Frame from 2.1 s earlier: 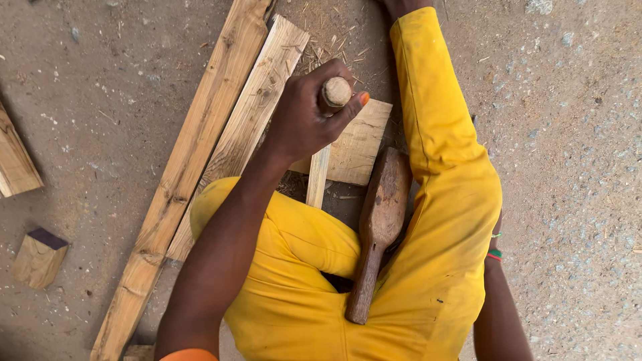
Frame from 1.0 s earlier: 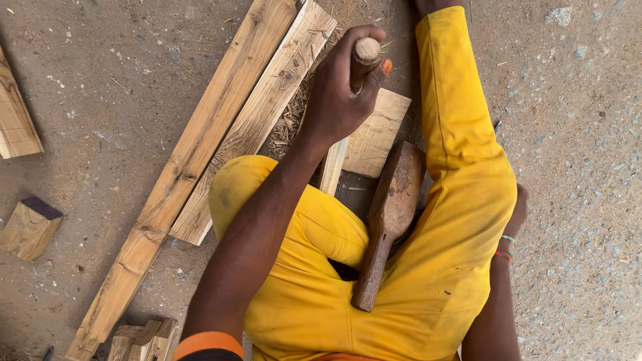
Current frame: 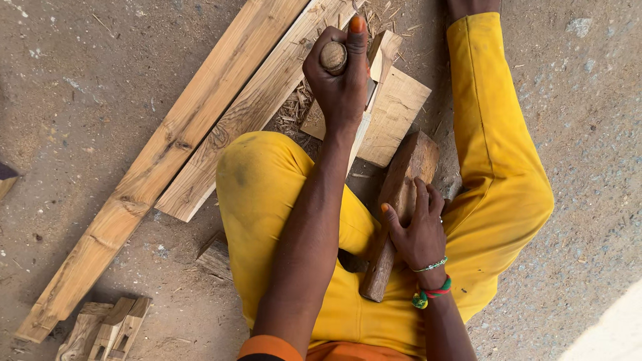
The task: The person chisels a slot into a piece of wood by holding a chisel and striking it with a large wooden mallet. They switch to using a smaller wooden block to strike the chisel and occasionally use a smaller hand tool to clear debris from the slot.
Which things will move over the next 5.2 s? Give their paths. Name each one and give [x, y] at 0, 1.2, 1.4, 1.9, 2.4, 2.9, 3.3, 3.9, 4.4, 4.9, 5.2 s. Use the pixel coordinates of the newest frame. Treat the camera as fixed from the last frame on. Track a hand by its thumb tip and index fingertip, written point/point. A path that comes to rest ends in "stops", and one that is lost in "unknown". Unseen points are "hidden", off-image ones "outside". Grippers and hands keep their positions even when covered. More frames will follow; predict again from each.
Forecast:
wooden-handled chisel: [339, 62] [337, 62] [338, 61] [339, 61] [356, 70] hidden hidden hidden hidden hidden [392, 104]
left hand: [358, 32]/[357, 62] [357, 35]/[357, 61] [358, 35]/[359, 60] [363, 37]/[361, 65] [379, 40]/[373, 70] [329, 66]/[359, 59] [341, 60]/[368, 56] [360, 50]/[389, 44] [350, 75]/[371, 67] [401, 87]/[394, 87] [414, 73]/[397, 101]
right hand: [385, 208]/[418, 180] [387, 208]/[418, 181] [388, 209]/[418, 181] [388, 207]/[419, 179] [433, 80]/[422, 64] [295, 42]/[321, 47] [317, 41]/[353, 60] [328, 53]/[373, 73] [337, 33]/[375, 58] [352, 80]/[368, 69] [637, 157]/[532, 151]

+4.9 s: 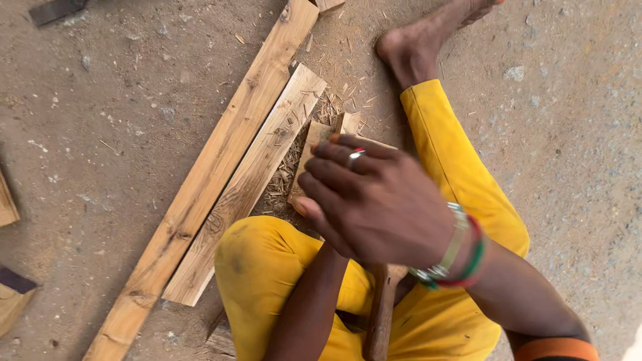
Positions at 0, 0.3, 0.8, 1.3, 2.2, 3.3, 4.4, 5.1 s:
wooden-handled chisel: hidden [363, 180] hidden hidden hidden [338, 156] hidden [352, 175]
left hand: [368, 165]/[362, 165] [375, 152]/[367, 177] [370, 162]/[356, 155] [324, 160]/[338, 123] [360, 156]/[368, 157] [365, 139]/[353, 160] [313, 162]/[349, 149] [374, 164]/[366, 170]
right hand: [310, 202]/[324, 185] [535, 239]/[462, 238] [360, 223]/[333, 157] [311, 194]/[313, 169] [316, 178]/[318, 165] [458, 178]/[434, 174] [320, 159]/[335, 165] [445, 166]/[400, 156]

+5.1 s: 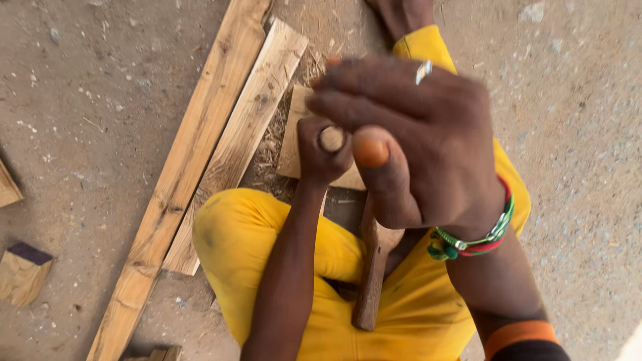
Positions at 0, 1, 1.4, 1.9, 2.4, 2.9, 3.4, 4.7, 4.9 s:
wooden-handled chisel: [331, 139] [320, 137] [313, 132] [304, 125] hidden hidden hidden hidden hidden
left hand: [355, 127]/[348, 133] [348, 117]/[337, 133] [305, 119]/[312, 119] [329, 114]/[321, 114] [318, 122]/[321, 107] [258, 129]/[306, 97] [282, 111]/[321, 102] [319, 118]/[347, 90] [363, 113]/[359, 102]
right hand: [380, 137]/[351, 122] [321, 135]/[300, 115] [259, 134]/[293, 131] [323, 152]/[307, 128] [300, 155]/[292, 133] [253, 129]/[299, 131] [277, 108]/[295, 119] [272, 126]/[293, 125] [315, 111]/[313, 102]

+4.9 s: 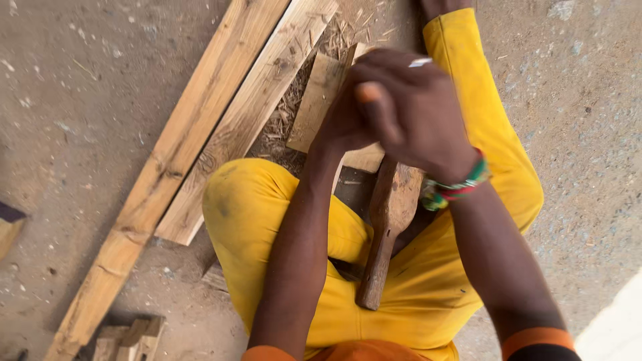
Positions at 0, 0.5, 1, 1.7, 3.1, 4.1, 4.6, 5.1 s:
wooden-handled chisel: hidden [409, 142] [384, 118] hidden [377, 123] [401, 137] [399, 128] [334, 117]
left hand: [399, 94]/[392, 81] [461, 138]/[433, 146] [417, 94]/[406, 115] [396, 97]/[395, 103] [415, 110]/[407, 104] [434, 125]/[422, 120] [428, 107]/[420, 118] [363, 85]/[350, 114]
right hand: [376, 87]/[364, 76] [526, 113]/[488, 95] [518, 143]/[484, 112] [347, 116]/[338, 88] [398, 117]/[364, 90] [411, 126]/[394, 104] [482, 111]/[449, 97] [442, 99]/[412, 92]

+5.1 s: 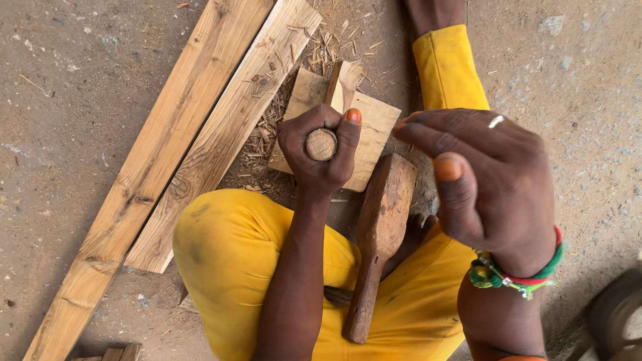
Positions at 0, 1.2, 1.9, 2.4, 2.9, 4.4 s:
wooden-handled chisel: [321, 144] hidden [330, 142] [346, 158] [328, 135] hidden
left hand: [351, 112]/[338, 140] [314, 111]/[336, 114] [342, 110]/[349, 106] [377, 123]/[366, 144] [362, 102]/[348, 133] [361, 111]/[355, 128]
right hand: [442, 149]/[406, 130] [296, 128]/[320, 131] [328, 171]/[336, 126] [456, 112]/[443, 86] [441, 130]/[436, 114] [258, 202]/[270, 139]

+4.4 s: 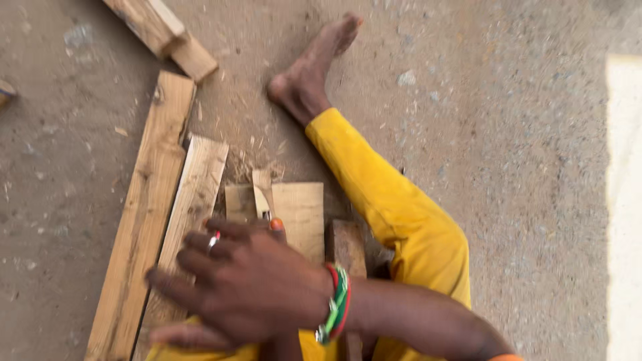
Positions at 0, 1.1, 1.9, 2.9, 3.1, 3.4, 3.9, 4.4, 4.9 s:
wooden-handled chisel: hidden hidden hidden [246, 202] [265, 206] [273, 203] [276, 200] [243, 197] [231, 195]
left hand: [266, 206]/[270, 220] [270, 205]/[274, 215] [262, 208]/[267, 216] [277, 202]/[262, 201] [302, 194]/[283, 206] [303, 192]/[292, 205] [296, 191]/[286, 205] [268, 183]/[260, 202] [219, 175]/[219, 190]
right hand: [170, 308]/[181, 256] [176, 283]/[191, 240] [196, 256]/[197, 225] [318, 233]/[314, 217] [315, 239]/[304, 225] [313, 237]/[305, 224] [313, 235]/[306, 221] stops

